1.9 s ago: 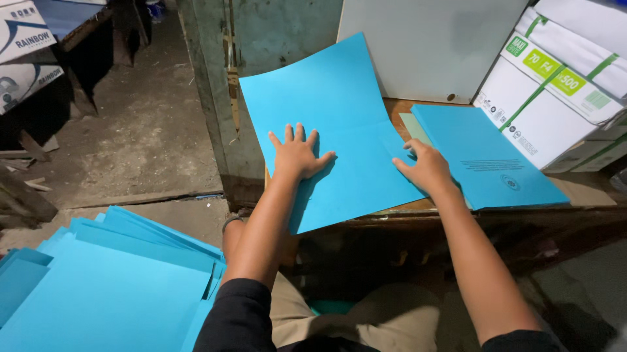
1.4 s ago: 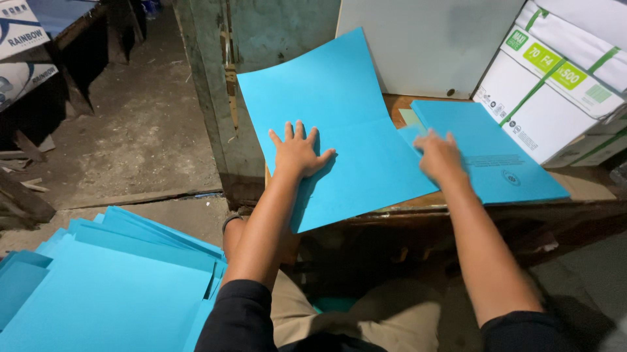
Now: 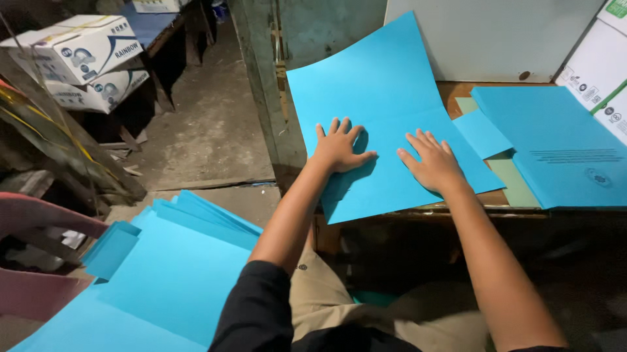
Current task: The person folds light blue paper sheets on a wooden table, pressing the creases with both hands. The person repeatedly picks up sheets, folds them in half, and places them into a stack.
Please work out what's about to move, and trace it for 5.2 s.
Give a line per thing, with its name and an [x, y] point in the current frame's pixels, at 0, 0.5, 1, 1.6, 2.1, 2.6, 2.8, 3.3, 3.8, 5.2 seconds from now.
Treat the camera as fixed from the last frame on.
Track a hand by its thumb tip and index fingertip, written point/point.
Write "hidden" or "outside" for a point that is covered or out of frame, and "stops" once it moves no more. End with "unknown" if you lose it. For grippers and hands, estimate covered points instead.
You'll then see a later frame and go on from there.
light blue paper folder: [384, 119] [383, 121] [390, 126] [383, 123] [393, 117] [401, 106] [391, 110] [380, 115] [404, 163] [93, 323]
left hand: [376, 154]/[363, 131] [331, 167]/[333, 158] [330, 199]/[321, 177] [368, 229]/[366, 192] [366, 205]/[366, 212] [376, 235]/[373, 198] [374, 236]/[374, 200] [358, 228]/[372, 206] [453, 310]/[455, 265] outside
right hand: [399, 151]/[408, 137] [396, 153]/[403, 139] [397, 153]/[404, 139] [400, 160]/[404, 145] [408, 194]/[405, 174] [370, 221]/[369, 188] [426, 200]/[436, 176] [460, 204]/[476, 185] [457, 248]/[454, 246] [225, 229]/[226, 209]

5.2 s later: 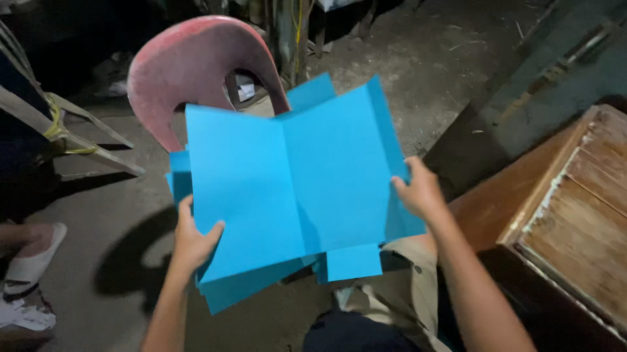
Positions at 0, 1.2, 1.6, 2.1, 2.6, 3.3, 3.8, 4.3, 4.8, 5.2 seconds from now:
light blue paper folder: [294, 186] [381, 199] stops
light blue paper folder: hidden outside outside [626, 207] outside outside outside outside outside outside
left hand: [224, 221]/[196, 195] outside outside [591, 259]/[608, 254] [599, 266]/[615, 237] outside [605, 316]/outside outside outside [597, 229]/[596, 190]
right hand: [389, 183]/[401, 166] outside outside outside outside outside outside outside outside outside

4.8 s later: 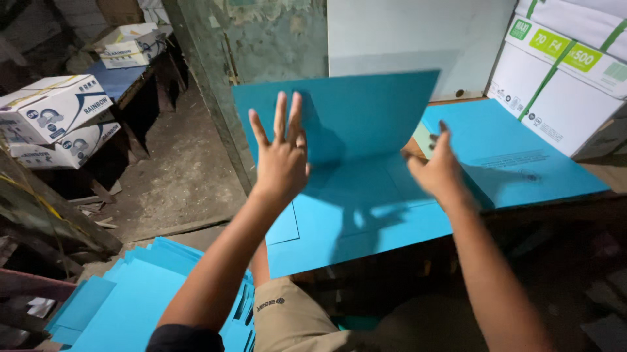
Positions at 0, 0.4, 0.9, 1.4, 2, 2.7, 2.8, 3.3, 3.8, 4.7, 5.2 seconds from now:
light blue paper folder: [348, 174] [338, 173] [341, 176] [344, 176] [339, 175] [340, 174] [340, 175] [339, 172] [336, 177] [304, 194] [299, 196]
left hand: [307, 163]/[301, 133] [319, 184]/[307, 162] [317, 183]/[307, 162] [318, 184]/[308, 163] [245, 223]/[245, 225] [311, 188]/[286, 166] [311, 190]/[286, 170] [307, 189]/[286, 171] [308, 196]/[293, 175] [352, 237]/[356, 201] [348, 207]/[345, 186]
right hand: [404, 156]/[442, 124] [384, 177]/[396, 162] [334, 169]/[344, 156] [381, 170]/[399, 152] [384, 170]/[397, 147] [385, 170]/[397, 146] [382, 169]/[400, 151] [302, 185]/[303, 169] [383, 187]/[391, 169] [357, 188]/[356, 178] [398, 200]/[397, 180]

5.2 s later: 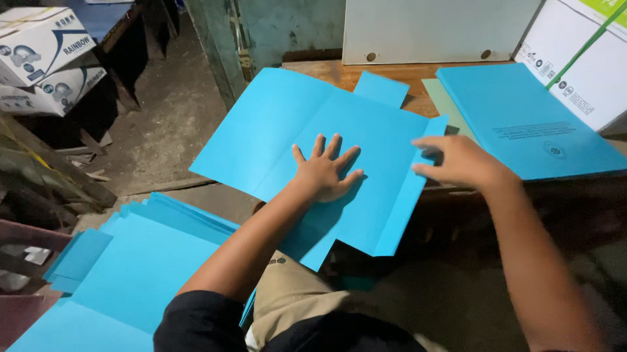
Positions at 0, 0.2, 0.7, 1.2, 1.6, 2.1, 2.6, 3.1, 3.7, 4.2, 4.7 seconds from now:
light blue paper folder: [309, 158] [316, 151] [318, 144] [307, 148] [308, 148] [311, 151] [299, 152] [300, 158] [258, 164] [85, 303] [100, 331]
left hand: [361, 172]/[357, 149] [358, 165]/[353, 144] [390, 198]/[393, 167] [398, 208]/[399, 171] [400, 230]/[384, 162] [397, 236]/[382, 163] [404, 211]/[384, 160] [293, 140]/[275, 123] [182, 183]/[179, 198] outside outside
right hand: [415, 168]/[414, 147] [399, 174]/[413, 152] [370, 135]/[392, 127] [371, 102]/[392, 93] [380, 141]/[396, 122] [402, 210]/[392, 181] [392, 158]/[420, 139] [396, 161]/[419, 147] [380, 144]/[384, 138] [208, 202]/[205, 192] [211, 239]/[196, 227]

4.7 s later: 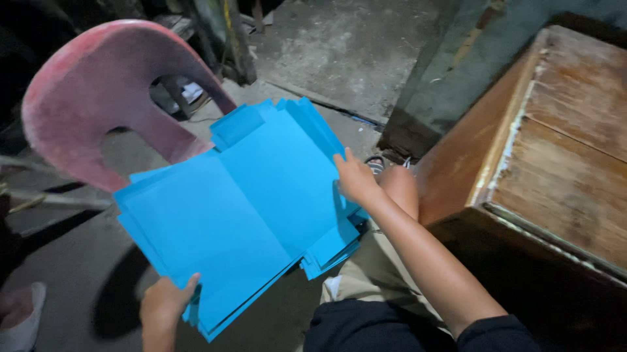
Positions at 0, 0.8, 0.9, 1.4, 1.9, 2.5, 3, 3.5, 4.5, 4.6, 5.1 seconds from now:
light blue paper folder: [245, 210] [399, 261] stops
left hand: [197, 275]/[174, 290] [617, 237]/outside outside [619, 248]/outside [590, 238]/[590, 222] outside [623, 133]/outside [609, 160]/[592, 118] [605, 159]/[591, 118] [600, 156]/[585, 116] [621, 228]/[593, 178]
right hand: [344, 179]/[336, 160] outside outside outside outside outside outside outside outside outside outside

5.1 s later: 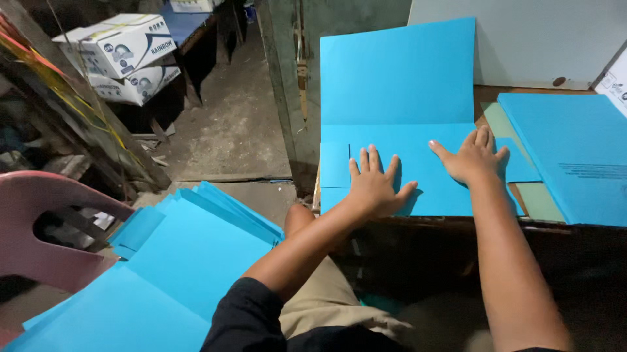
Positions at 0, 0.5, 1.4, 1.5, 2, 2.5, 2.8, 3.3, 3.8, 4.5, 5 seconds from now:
light blue paper folder: [400, 123] [404, 125] [410, 127] [409, 126] [407, 113] [403, 108] [402, 110] [403, 111] [406, 112] stops
left hand: [416, 184]/[395, 159] [375, 183]/[351, 159] [371, 178]/[346, 151] [371, 174]/[346, 150] [369, 158]/[346, 137] [373, 159]/[367, 145] [388, 164]/[368, 147] [390, 201]/[377, 154] [394, 191]/[380, 155] [387, 217]/[381, 182] [365, 240]/[367, 184]
right hand: [430, 140]/[474, 134] [434, 144]/[478, 135] [405, 186]/[429, 166] [398, 191]/[417, 170] [397, 176]/[409, 159] [401, 168]/[423, 176] [415, 191]/[433, 201] [378, 212]/[390, 180] [467, 200]/[490, 182] [467, 202]/[489, 182] [340, 224]/[370, 184]

